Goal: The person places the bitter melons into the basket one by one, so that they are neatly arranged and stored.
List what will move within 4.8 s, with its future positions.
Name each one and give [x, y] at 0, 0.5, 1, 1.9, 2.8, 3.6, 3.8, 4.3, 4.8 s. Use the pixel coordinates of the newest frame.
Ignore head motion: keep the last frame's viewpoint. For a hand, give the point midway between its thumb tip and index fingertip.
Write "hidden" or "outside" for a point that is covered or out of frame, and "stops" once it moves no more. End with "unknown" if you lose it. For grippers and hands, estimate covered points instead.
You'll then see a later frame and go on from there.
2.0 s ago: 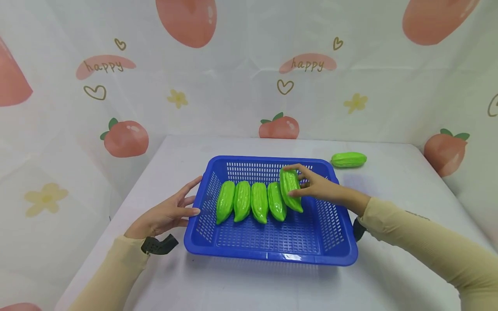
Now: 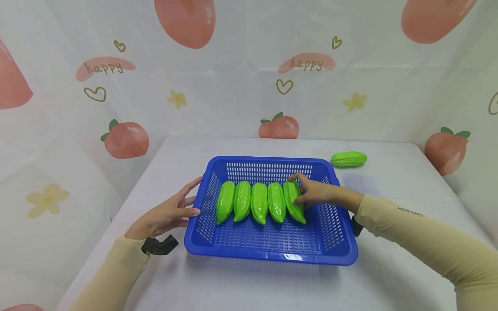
right hand: [289, 193] [289, 193] [289, 194] [289, 195] [289, 195] [288, 190] [289, 188] [294, 172] [304, 165]

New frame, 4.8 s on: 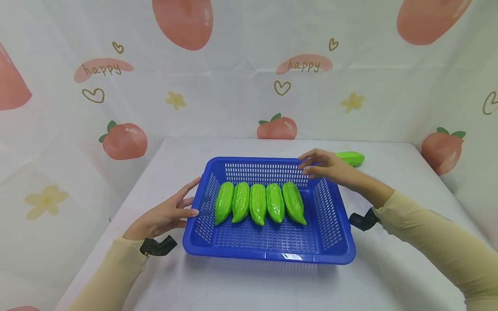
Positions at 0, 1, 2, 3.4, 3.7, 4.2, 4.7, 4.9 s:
green bitter melon: [346, 158] [346, 158] [346, 158] [335, 160] [336, 160] [339, 154] [338, 149] [340, 147]
right hand: [301, 165] [341, 135] [352, 145] [338, 160] [338, 161] [337, 153] [339, 146] [341, 141]

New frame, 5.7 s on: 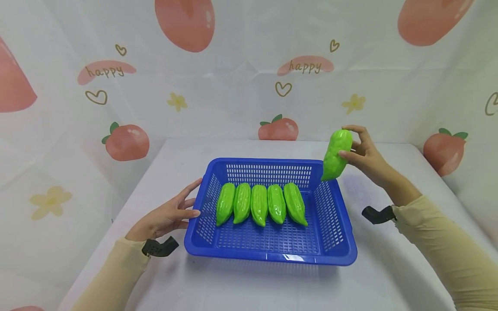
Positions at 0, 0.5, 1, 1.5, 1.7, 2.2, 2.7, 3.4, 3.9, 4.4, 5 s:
green bitter melon: [337, 155] [331, 166] [331, 169] [328, 175] [325, 179] [319, 189] [315, 197] [314, 201] stops
right hand: [341, 140] [336, 153] [336, 158] [331, 162] [327, 166] [319, 179] [313, 186] [312, 188] [312, 191] [315, 198] [314, 197]

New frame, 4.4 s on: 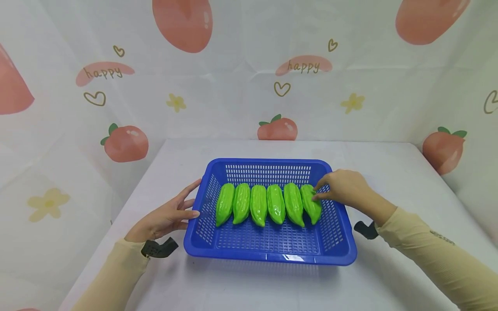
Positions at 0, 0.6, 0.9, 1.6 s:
right hand: [315, 197] [314, 197] [314, 193] [320, 181]

